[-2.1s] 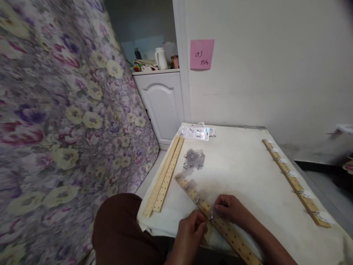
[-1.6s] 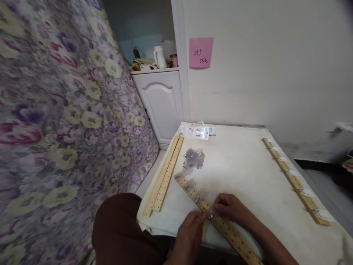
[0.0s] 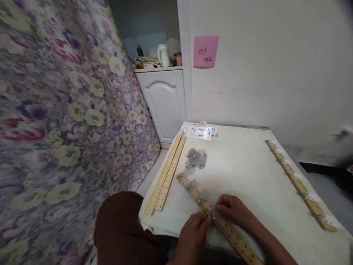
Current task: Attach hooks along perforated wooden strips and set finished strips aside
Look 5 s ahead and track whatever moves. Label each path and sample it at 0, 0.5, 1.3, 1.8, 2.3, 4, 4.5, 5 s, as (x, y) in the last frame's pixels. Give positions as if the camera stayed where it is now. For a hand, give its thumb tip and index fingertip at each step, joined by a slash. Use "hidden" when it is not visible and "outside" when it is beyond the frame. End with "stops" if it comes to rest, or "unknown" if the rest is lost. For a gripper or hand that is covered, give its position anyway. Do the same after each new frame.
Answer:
perforated wooden strip with clear hooks: (218, 220) (219, 221) (217, 218) (217, 219) (217, 219) hidden (212, 195) (222, 177)
clear adhesive hook: (214, 216) (214, 217) (214, 216) (214, 216) (214, 215) hidden (218, 198) (226, 177)
left hand: (207, 227)/(214, 218) (209, 224)/(214, 224) (211, 219)/(215, 224) (211, 220)/(214, 225) (212, 220)/(214, 225) (202, 216)/(202, 221) unknown

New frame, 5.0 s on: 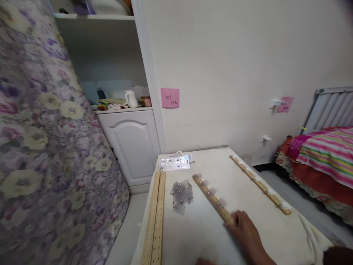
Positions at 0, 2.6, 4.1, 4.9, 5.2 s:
perforated wooden strip with clear hooks: (217, 205) (215, 214) stops
clear adhesive hook: (220, 203) (213, 204) stops
clear adhesive hook: hidden (194, 212) (232, 230) (220, 215) (219, 214)
left hand: (222, 250)/(219, 250) (203, 210)/(204, 218) (234, 232)/(232, 245) (217, 218)/(220, 224) (218, 218)/(217, 217)
right hand: (228, 222)/(234, 225) (235, 229)/(234, 227) (237, 227)/(236, 225) (226, 213)/(225, 212) (226, 213)/(224, 211)

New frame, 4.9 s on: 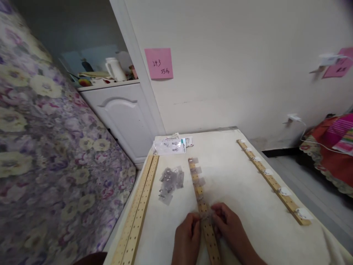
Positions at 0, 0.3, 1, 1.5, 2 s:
left hand: (199, 221)/(203, 227) (201, 220)/(201, 218) stops

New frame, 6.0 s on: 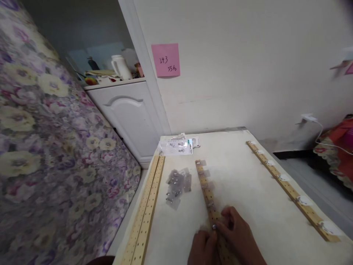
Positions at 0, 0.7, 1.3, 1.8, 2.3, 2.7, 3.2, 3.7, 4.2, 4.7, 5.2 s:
clear adhesive hook: (173, 202) (173, 202) (172, 203) (172, 232) (225, 251) (228, 258) (225, 254) stops
left hand: (210, 234)/(213, 246) (205, 250)/(213, 249) (165, 208)/(170, 204) (170, 233)/(176, 234) outside outside/(229, 263) outside/(224, 263) outside/(225, 261) outside/(224, 262) stops
right hand: (219, 222)/(223, 218) (238, 234)/(235, 232) unknown

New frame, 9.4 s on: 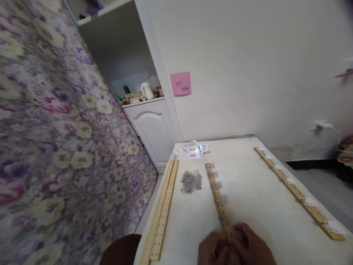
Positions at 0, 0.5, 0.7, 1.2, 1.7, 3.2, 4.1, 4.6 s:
clear adhesive hook: hidden (188, 186) (187, 188) (193, 203) (195, 216) (240, 261) outside outside
left hand: (225, 250)/(229, 244) (189, 194)/(192, 189) (188, 193)/(192, 191) (189, 202)/(192, 206) (193, 213)/(196, 220) (230, 260)/(233, 257) (241, 264)/outside outside
right hand: (233, 236)/(235, 231) (241, 235)/(239, 229) (242, 234)/(240, 228) (243, 235)/(240, 230) (243, 236)/(240, 230) (250, 262)/(246, 256) outside/(250, 261) outside/(249, 259)

